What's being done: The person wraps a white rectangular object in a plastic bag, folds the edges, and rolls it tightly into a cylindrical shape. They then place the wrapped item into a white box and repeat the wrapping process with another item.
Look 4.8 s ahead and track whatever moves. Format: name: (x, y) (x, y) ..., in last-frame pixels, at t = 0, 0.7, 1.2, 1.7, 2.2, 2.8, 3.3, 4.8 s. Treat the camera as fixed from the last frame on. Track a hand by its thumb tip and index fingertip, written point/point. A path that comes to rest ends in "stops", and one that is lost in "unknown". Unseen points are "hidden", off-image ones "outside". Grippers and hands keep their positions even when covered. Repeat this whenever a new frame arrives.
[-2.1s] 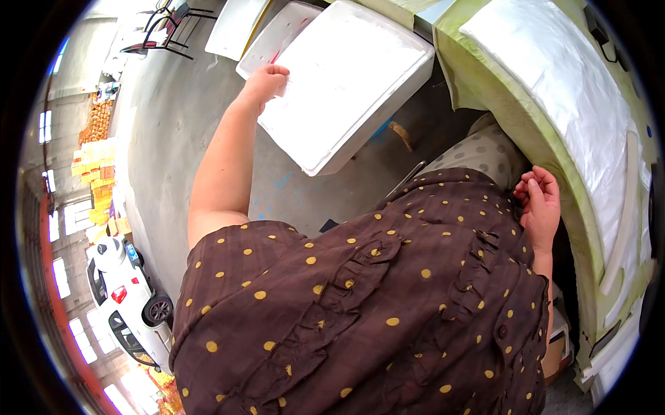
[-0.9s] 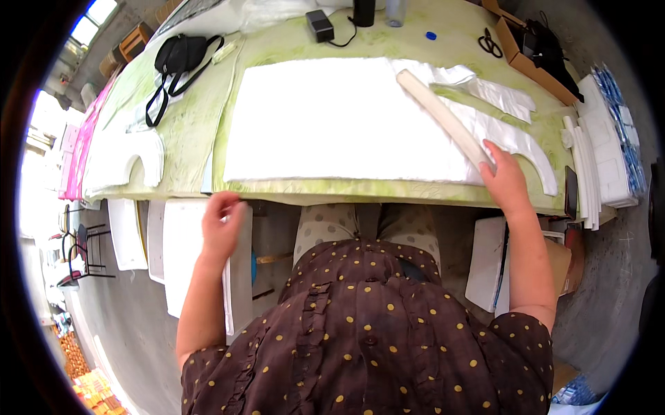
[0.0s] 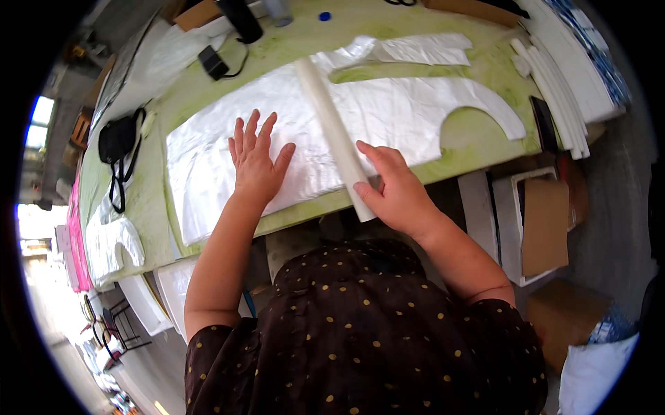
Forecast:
white foam tube: (336, 137) (338, 135) (338, 135) (338, 135) (338, 135) (306, 111) (313, 144) (285, 141)
translucent white plastic bag: (306, 140) (300, 140) (301, 131) (293, 138) (272, 147) (265, 139) (267, 138) (244, 140)
left hand: (292, 148)/(276, 119) (407, 136)/(398, 132) (414, 97)/(398, 83) (248, 135)/(243, 127) (328, 158)/(322, 136) (335, 153)/(342, 131) (319, 169)/(318, 143) (265, 172)/(258, 156)
right hand: (364, 187)/(365, 148) (432, 190)/(432, 178) (417, 121)/(409, 86) (504, 109)/(519, 101) (393, 171)/(389, 154) (337, 205)/(328, 192) (333, 120)/(320, 102) (289, 185)/(275, 165)

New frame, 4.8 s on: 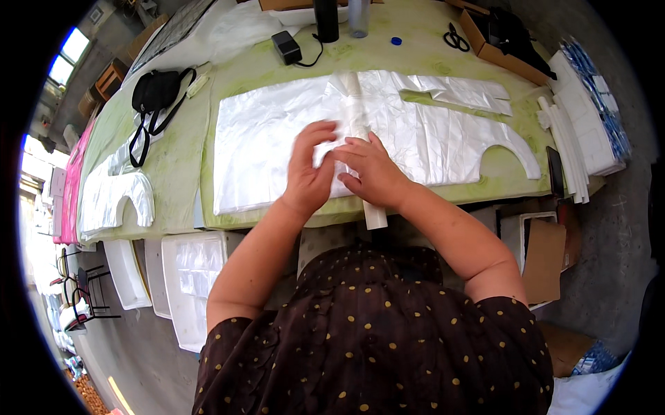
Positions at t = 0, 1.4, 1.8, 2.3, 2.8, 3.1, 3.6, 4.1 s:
white foam tube: (359, 135) (252, 163) (255, 162) (245, 163) (222, 147) (217, 151) (289, 153) (350, 165)
translucent white plastic bag: (296, 130) (247, 150) (250, 149) (242, 146) (225, 131) (221, 132) (279, 130) (343, 147)
left hand: (335, 157)/(338, 138) (230, 172)/(218, 148) (262, 172)/(242, 162) (239, 175)/(216, 148) (234, 158)/(206, 141) (228, 158)/(205, 148) (275, 126)/(293, 118) (347, 111)/(333, 91)
right hand: (345, 177)/(337, 156) (365, 240)/(362, 235) (365, 242)/(360, 237) (364, 240)/(359, 235) (365, 240)/(361, 235) (365, 241)/(361, 236) (325, 222)/(326, 174) (365, 217)/(365, 176)

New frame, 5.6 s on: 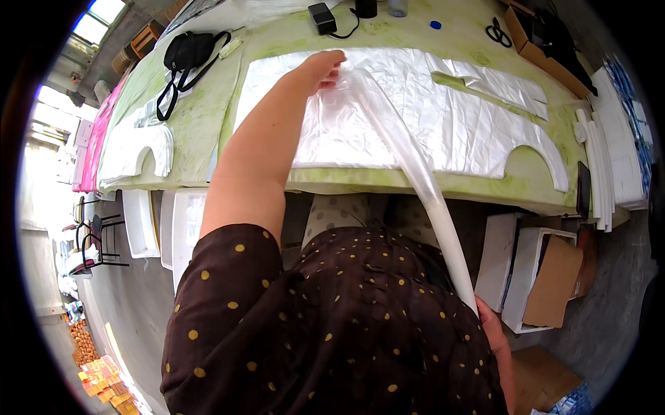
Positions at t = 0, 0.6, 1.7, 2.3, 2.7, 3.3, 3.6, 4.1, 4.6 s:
white foam tube: (444, 226) (442, 225) (434, 242) (476, 236) (412, 125) (450, 80) stops
translucent white plastic bag: (392, 130) (389, 133) (390, 140) (391, 140) (394, 148) (398, 126) (399, 134) (399, 136) (401, 142)
left hand: (345, 61)/(342, 62) (337, 82)/(339, 78) (379, 127)/(376, 106) (405, 167)/(412, 141) (404, 173)/(412, 149) (407, 178)/(416, 151) (409, 178)/(416, 152) (409, 180)/(416, 154) (410, 182)/(420, 143)
right hand: (465, 326)/(466, 294) (470, 325)/(469, 292) (462, 319)/(458, 287) (485, 311)/(487, 278) (466, 175)/(467, 143) (420, 96)/(429, 90) (395, 80)/(401, 82) (398, 75)/(408, 79) (398, 75)/(405, 79)

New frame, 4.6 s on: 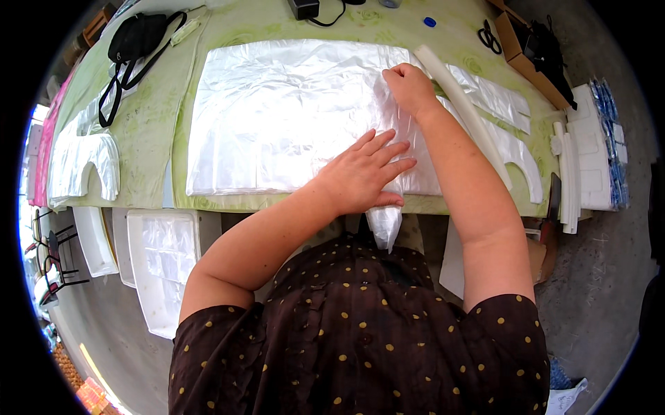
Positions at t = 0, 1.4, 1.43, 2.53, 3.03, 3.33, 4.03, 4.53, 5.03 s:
white foam tube: (468, 112) (468, 112) (468, 112) (433, 116) (435, 122) (429, 114) (454, 133) stops
translucent white plastic bag: (387, 154) (386, 151) (386, 150) (381, 165) (381, 165) (380, 170) (376, 188) (380, 198) (376, 202)
left hand: (399, 202)/(412, 160) (399, 198)/(411, 161) (399, 198)/(411, 161) (388, 181)/(402, 158) (386, 185)/(396, 170) (387, 185)/(394, 170) (392, 170)/(396, 133) (422, 176)/(419, 130) (410, 183)/(418, 141)
right hand: (385, 74)/(390, 78) (386, 71)/(388, 73) (387, 72)/(388, 74) (458, 162)/(462, 130) (465, 166)/(464, 137) (457, 147)/(454, 119) (387, 205)/(371, 210) (367, 224)/(353, 228) (384, 216)/(366, 213)

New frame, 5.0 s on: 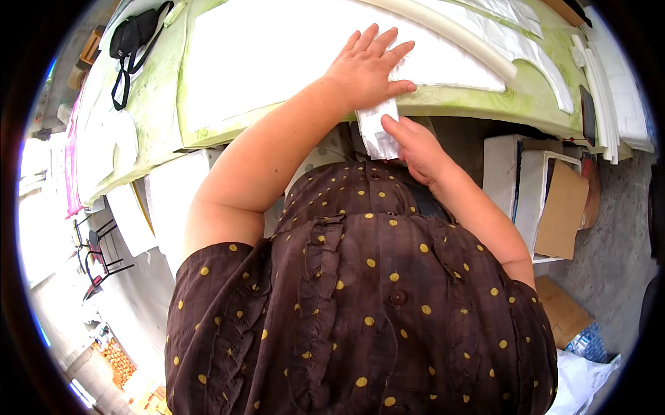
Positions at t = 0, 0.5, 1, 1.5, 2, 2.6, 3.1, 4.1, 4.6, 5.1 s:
translucent white plastic bag: (376, 107) (376, 86) (376, 87) (368, 90) (370, 89) (367, 91) (371, 84) (364, 78) (368, 86) (367, 85)
left hand: (411, 84)/(410, 41) (374, 47)/(368, 18) (384, 43)/(378, 16) (361, 73)/(365, 46) (340, 30)/(344, 21) (330, 27)/(335, 25) (341, 12)/(342, 7) (332, 3)/(334, 5) (330, 11)/(333, 11) (336, 16)/(332, 11)
right hand: (384, 116)/(370, 121) (376, 126)/(363, 135) (373, 137)/(360, 148) (371, 150)/(358, 158) (376, 155)/(364, 163) (375, 154)/(363, 163) (375, 155)/(364, 165) (374, 156)/(364, 166) (384, 158)/(374, 167) (385, 157)/(375, 166)

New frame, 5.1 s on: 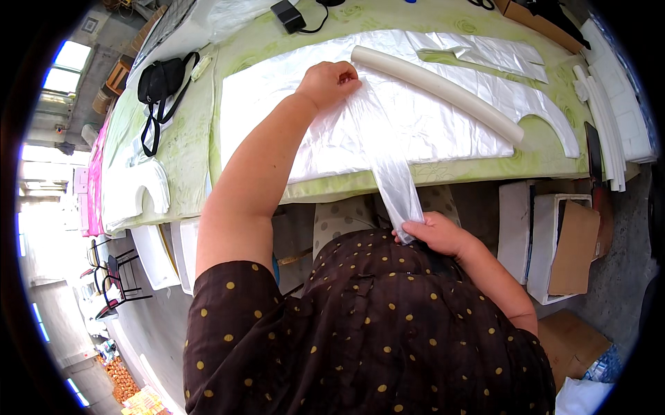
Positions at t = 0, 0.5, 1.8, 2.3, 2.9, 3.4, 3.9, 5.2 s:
translucent white plastic bag: (387, 158) (384, 162) (391, 188) (401, 162) (383, 137) (387, 160) (385, 181) (392, 157)
left hand: (355, 85)/(351, 79) (364, 107)/(357, 82) (381, 183)/(397, 152) (382, 182)/(388, 141) (386, 167)/(371, 118) (385, 187)/(386, 140) (374, 190)/(393, 155) (368, 165)/(371, 155)
right hand: (404, 226)/(395, 233) (402, 226)/(393, 233) (423, 252)/(413, 247) (404, 162)/(399, 158) (386, 124)/(390, 129) (397, 174)/(401, 151) (405, 201)/(388, 183) (403, 165)/(403, 159)

